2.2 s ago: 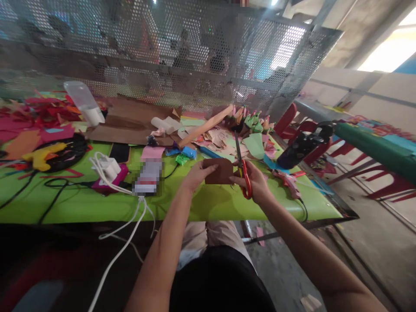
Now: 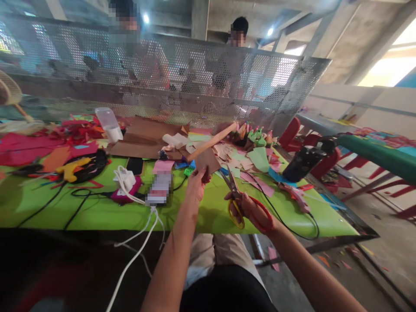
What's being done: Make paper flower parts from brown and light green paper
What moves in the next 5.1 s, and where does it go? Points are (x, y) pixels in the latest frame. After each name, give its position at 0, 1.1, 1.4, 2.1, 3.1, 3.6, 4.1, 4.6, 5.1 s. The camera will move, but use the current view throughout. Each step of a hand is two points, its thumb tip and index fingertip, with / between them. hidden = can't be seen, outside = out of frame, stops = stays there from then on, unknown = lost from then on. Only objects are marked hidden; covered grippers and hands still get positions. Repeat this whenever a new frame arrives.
red and yellow handled scissors: (237, 196) (237, 193) (238, 190) (240, 187) (242, 186) stops
small folded brown paper pieces: (207, 162) (212, 162) (215, 164) (218, 165) (221, 167) stops
left hand: (209, 164)/(205, 169) (217, 169)/(211, 169) (220, 171)/(214, 172) (223, 172)/(216, 174) (225, 174)/(220, 174) stops
right hand: (242, 192)/(226, 198) (238, 192)/(229, 197) (240, 189)/(231, 195) (242, 185)/(233, 193) (241, 185)/(235, 192) (240, 183)/(235, 190) stops

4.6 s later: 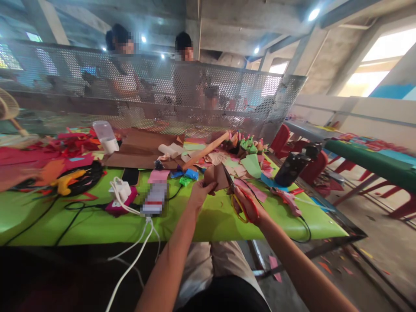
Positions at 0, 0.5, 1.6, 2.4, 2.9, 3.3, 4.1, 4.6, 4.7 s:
red and yellow handled scissors: (235, 190) (236, 191) hidden hidden hidden (248, 180) stops
left hand: (220, 184)/(215, 184) (220, 183)/(215, 184) (215, 180)/(212, 180) (207, 176)/(208, 179) (207, 175)/(203, 172) unknown

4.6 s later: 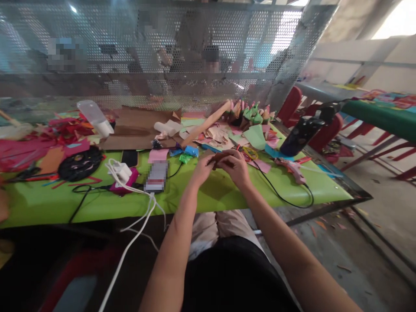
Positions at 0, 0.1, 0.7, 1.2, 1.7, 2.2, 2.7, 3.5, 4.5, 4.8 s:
left hand: (216, 162)/(219, 157) (214, 161)/(216, 156) (212, 161)/(216, 155) (222, 166)/(226, 162) (221, 167)/(225, 160) (223, 163)/(221, 161) (222, 161)/(220, 163) (220, 162)/(219, 164) (219, 159)/(218, 164) (218, 155)/(217, 160)
right hand: (218, 162)/(219, 162) (217, 164)/(219, 160) (218, 162)/(218, 164) (223, 158)/(223, 160) (224, 157)/(225, 160) (231, 154)/(233, 156) (231, 153)/(232, 156) (229, 155)/(229, 156) (231, 152)/(229, 152) (217, 161)/(219, 159)

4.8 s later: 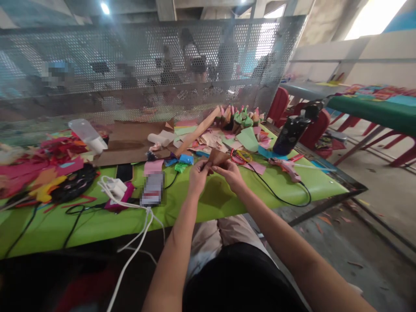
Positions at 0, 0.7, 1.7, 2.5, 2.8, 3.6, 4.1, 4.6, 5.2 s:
left hand: (212, 162)/(212, 167) (216, 163)/(215, 169) (219, 168)/(220, 168) (215, 164)/(212, 166) (218, 164)/(214, 167) (217, 167)/(216, 168) (215, 167)/(218, 167) (214, 164)/(212, 168) (209, 162)/(209, 165)
right hand: (211, 168)/(214, 166) (221, 160)/(221, 160) (221, 161)/(224, 163) (215, 167)/(219, 165) (222, 159)/(224, 163) (220, 162)/(222, 161) (222, 161)/(223, 160) (228, 157)/(228, 157) (230, 157)/(230, 157)

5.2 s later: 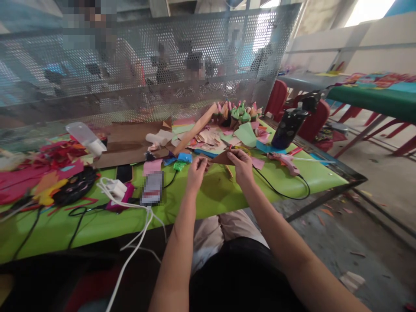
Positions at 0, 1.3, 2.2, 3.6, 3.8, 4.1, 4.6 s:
red and yellow handled scissors: (239, 149) (239, 149) (236, 151) (231, 162) (227, 166) stops
small folded brown paper pieces: (221, 159) (218, 154) (206, 162) stops
left hand: (207, 160)/(207, 163) (209, 165)/(211, 153) (208, 159)/(204, 161) stops
right hand: (227, 153)/(228, 154) (221, 156)/(224, 159) (235, 147)/(230, 145) (232, 170)/(225, 162) (225, 176)/(221, 168) (222, 177)/(219, 172) (222, 179)/(220, 174)

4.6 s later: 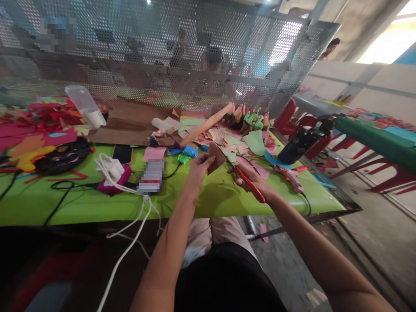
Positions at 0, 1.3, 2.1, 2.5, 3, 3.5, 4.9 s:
red and yellow handled scissors: (239, 171) (239, 171) (242, 172) (243, 172) (245, 172) (250, 169) (241, 159)
small folded brown paper pieces: (216, 157) (217, 158) (219, 162) (222, 163) stops
left hand: (218, 157)/(213, 158) (219, 157)/(214, 159) (222, 160)/(218, 162) (226, 164)/(221, 166) (226, 165)/(221, 166) (225, 163)/(220, 164) (225, 162)/(224, 163)
right hand: (233, 181)/(227, 175) (232, 181)/(231, 178) (234, 180)/(234, 178) (236, 183)/(238, 179) (236, 181)/(237, 179) (240, 176)/(241, 174) (230, 166)/(232, 155)

